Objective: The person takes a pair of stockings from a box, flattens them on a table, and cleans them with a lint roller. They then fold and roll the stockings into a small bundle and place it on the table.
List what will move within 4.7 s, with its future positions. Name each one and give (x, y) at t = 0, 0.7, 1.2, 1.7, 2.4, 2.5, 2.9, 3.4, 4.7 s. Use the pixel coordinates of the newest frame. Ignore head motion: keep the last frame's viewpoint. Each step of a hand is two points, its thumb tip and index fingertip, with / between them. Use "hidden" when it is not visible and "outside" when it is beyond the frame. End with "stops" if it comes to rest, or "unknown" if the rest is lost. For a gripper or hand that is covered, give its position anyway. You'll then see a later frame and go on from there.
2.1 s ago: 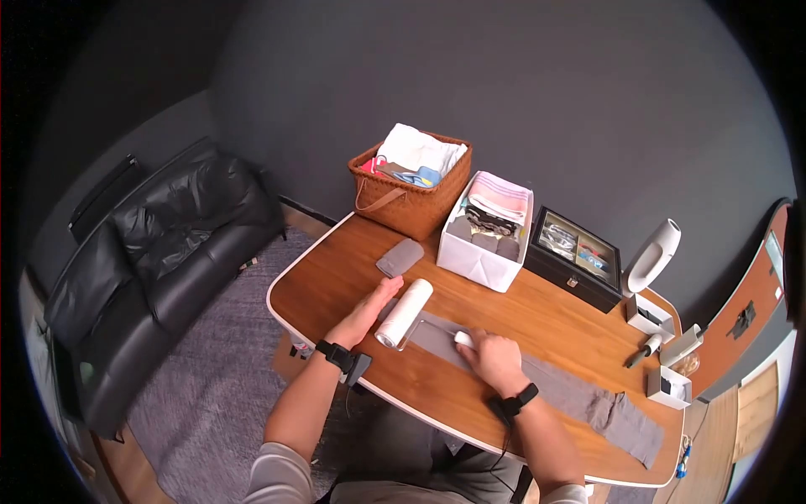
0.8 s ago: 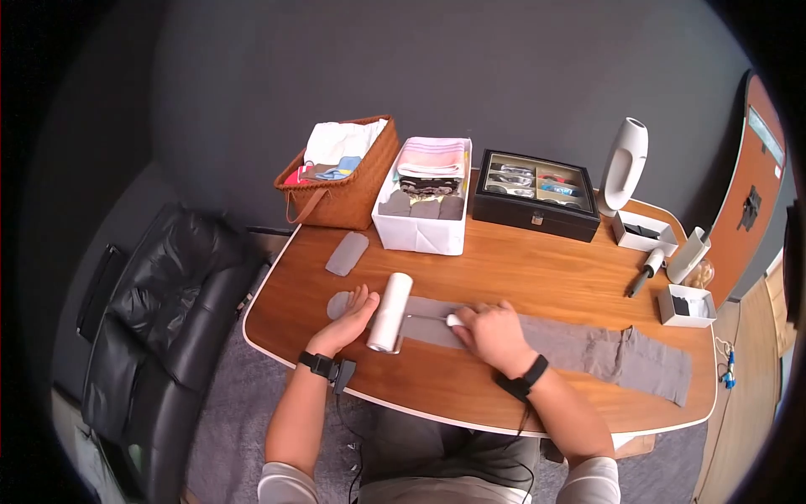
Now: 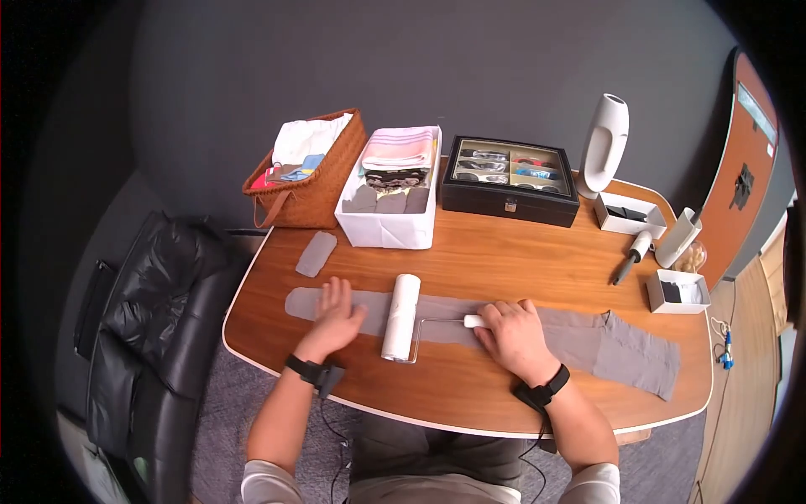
white lint roller with wire handle: (402, 318) (438, 319) (455, 321) (471, 324) (462, 327) (465, 326) (491, 325) (478, 322) (495, 320)
long gray stockings: (460, 316) (474, 314) (484, 313) (442, 314) (439, 318) (444, 318) (447, 324) hidden (445, 320)
right hand: (480, 329)/(487, 319) (518, 333)/(515, 317) (532, 336)/(529, 320) (554, 334)/(545, 322) (549, 330)/(540, 318) (549, 331)/(541, 320) (572, 326)/(565, 318) (561, 329)/(554, 317) (551, 325)/(555, 322)

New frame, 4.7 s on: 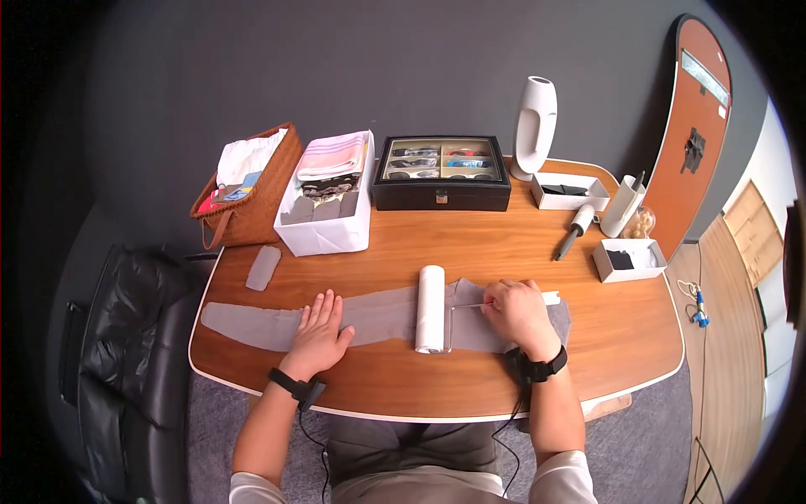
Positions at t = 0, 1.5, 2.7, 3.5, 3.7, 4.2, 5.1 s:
white lint roller with wire handle: (432, 309) (472, 312) (508, 314) (530, 319) (559, 324) (559, 306) (563, 308)
long gray stockings: (387, 315) (358, 315) (392, 313) (389, 314) (388, 314) (386, 314) (375, 316)
left hand: (350, 328)/(335, 297) (418, 339)/(416, 304) (474, 326)/(468, 292) unknown
right hand: (490, 306)/(493, 303) (521, 320)/(529, 316) (547, 312)/(561, 316) (565, 321)/(576, 327) (591, 324)/(601, 333) (596, 305)/(612, 313) (598, 310)/(611, 317)

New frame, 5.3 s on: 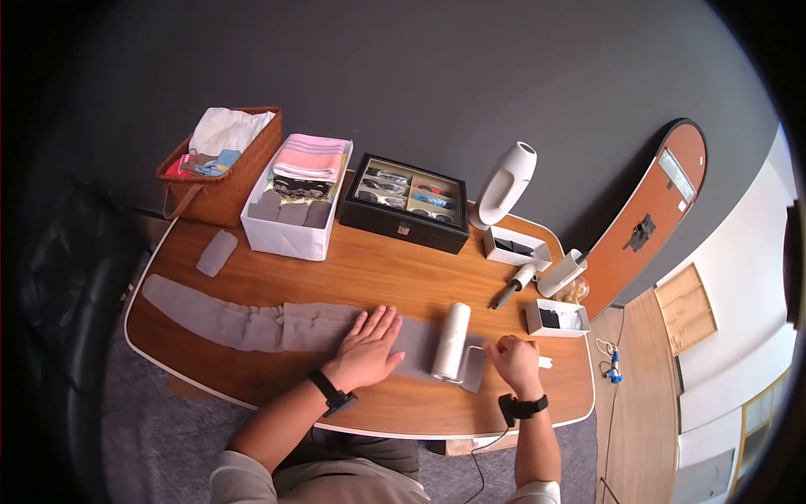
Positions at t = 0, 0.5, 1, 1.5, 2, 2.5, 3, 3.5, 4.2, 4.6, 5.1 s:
white lint roller with wire handle: (452, 341) (442, 346) (510, 360) (468, 304) (515, 325) (358, 328) (241, 307) (244, 302) (265, 311) (316, 320) (330, 322)
long gray stockings: (321, 328) (288, 328) (292, 329) (327, 326) (374, 338) (329, 332) (370, 341) (362, 340) (352, 337) (346, 336) (358, 336)
left hand: (401, 355)/(396, 317) (350, 346)/(341, 311) (358, 353)/(349, 317) (440, 368)/(428, 332) (476, 371)/(468, 332) (239, 279)/(239, 273) (197, 271)/(218, 267) (229, 280)/(230, 275) unknown
right hand: (487, 346)/(500, 354) (473, 349)/(488, 356) (541, 364)/(550, 371) (498, 315)/(506, 329) (542, 338)/(548, 357) (395, 338)/(416, 341) (272, 312)/(294, 315) (273, 309)/(292, 307) (297, 318)/(312, 319) (348, 328)/(367, 334) (365, 330)/(382, 333)

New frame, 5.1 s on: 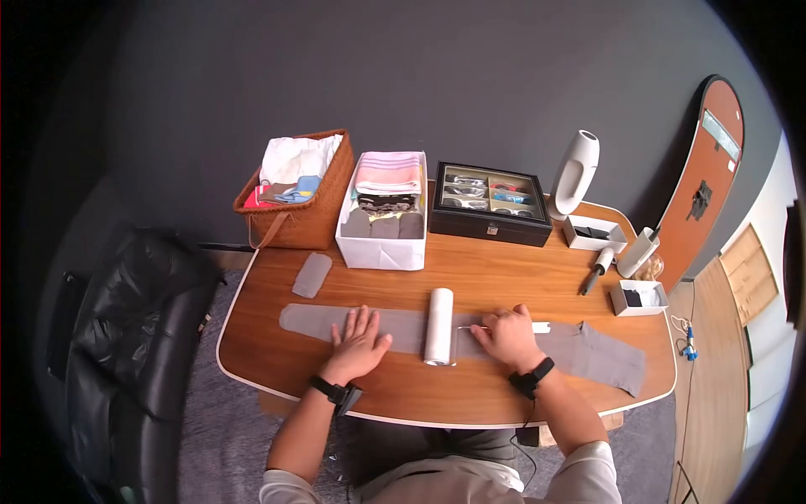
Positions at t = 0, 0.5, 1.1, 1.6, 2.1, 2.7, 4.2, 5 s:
white lint roller with wire handle: (440, 326) (432, 323) (474, 328) (463, 327) (480, 327) (503, 336) (486, 335) (520, 339)
long gray stockings: (466, 336) (451, 336) (445, 333) (481, 339) (455, 328) (452, 335) (451, 331) (462, 335)
left hand: (389, 336)/(373, 313) (365, 342)/(350, 311) (375, 336)/(354, 305) (453, 333)/(433, 312) (451, 345)/(437, 322) (422, 346)/(410, 326) (455, 355)/(437, 331) (522, 355)/(503, 322)
right hand: (474, 329)/(490, 330) (465, 326)/(479, 329) (508, 333)/(521, 332) (504, 333)/(515, 332) (519, 335)/(529, 334) (548, 347)/(554, 342) (531, 344)/(537, 339) (557, 351)/(564, 349)

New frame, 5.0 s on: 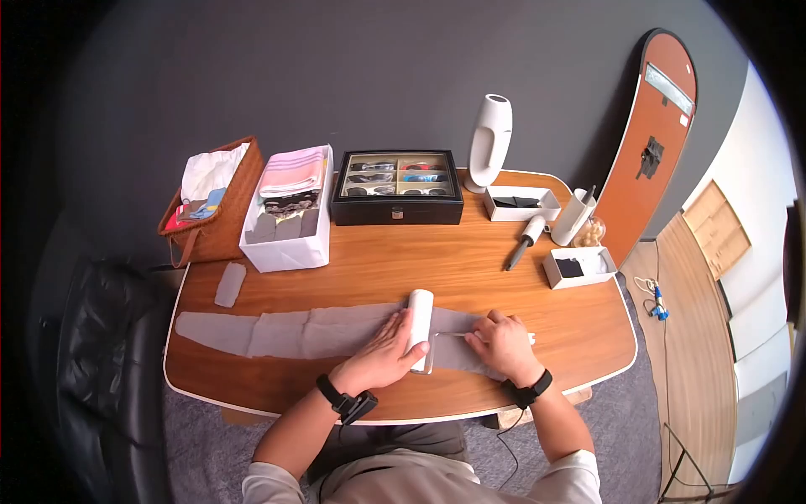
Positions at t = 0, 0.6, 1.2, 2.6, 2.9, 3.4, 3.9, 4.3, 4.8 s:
white lint roller with wire handle: (421, 328) (477, 340) (495, 342) (591, 264) (585, 268) stops
long gray stockings: (355, 329) (360, 328) (372, 329) hidden hidden (337, 336) (337, 329) (358, 321) (366, 321)
left hand: (422, 345)/(403, 310) (436, 351)/(416, 317) (463, 354)/(447, 322) unknown
right hand: (471, 337)/(481, 333) (528, 346)/(536, 347) (542, 349)/(549, 351) (609, 300)/(610, 309) (606, 297)/(610, 305) (524, 317)/(528, 302) (515, 323)/(522, 317) (467, 294)/(476, 290) (472, 275)/(474, 282)

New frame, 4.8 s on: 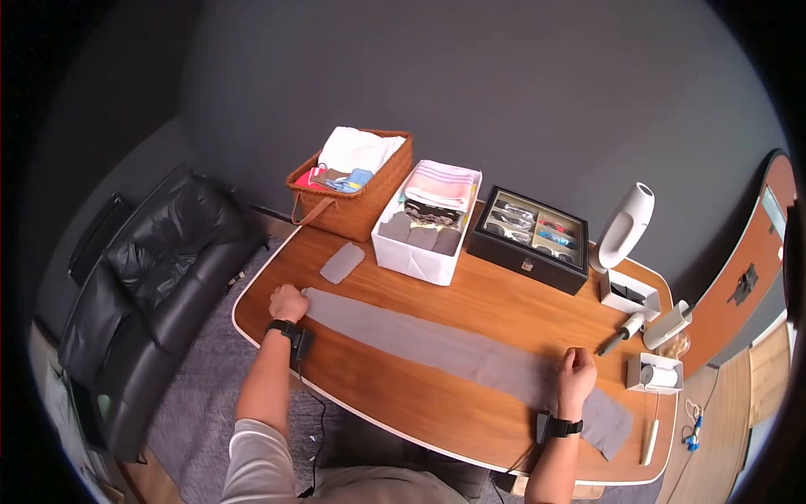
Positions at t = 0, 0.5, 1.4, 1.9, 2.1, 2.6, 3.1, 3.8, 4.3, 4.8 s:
long gray stockings: (466, 354) (476, 359) (488, 377) (464, 377) (478, 378) (470, 374) (476, 377) (471, 375) (464, 370) (459, 370)
left hand: (303, 298)/(293, 293) (293, 295)/(292, 295) (332, 305)/(314, 285) (349, 306)/(332, 277) (477, 387)/(484, 351) (581, 438)/(594, 412) (570, 423)/(579, 399) (568, 426)/(579, 413) (561, 432)/(576, 422) (558, 443)/(574, 427)
right hand: (574, 350)/(571, 356) (581, 355)/(580, 359) (609, 421)/(623, 410) (602, 411)/(620, 398) (605, 409)/(622, 394) (607, 406)/(623, 389) (617, 408)/(618, 403) (609, 398)/(607, 387) (604, 393)/(609, 387) (602, 396)/(609, 390)

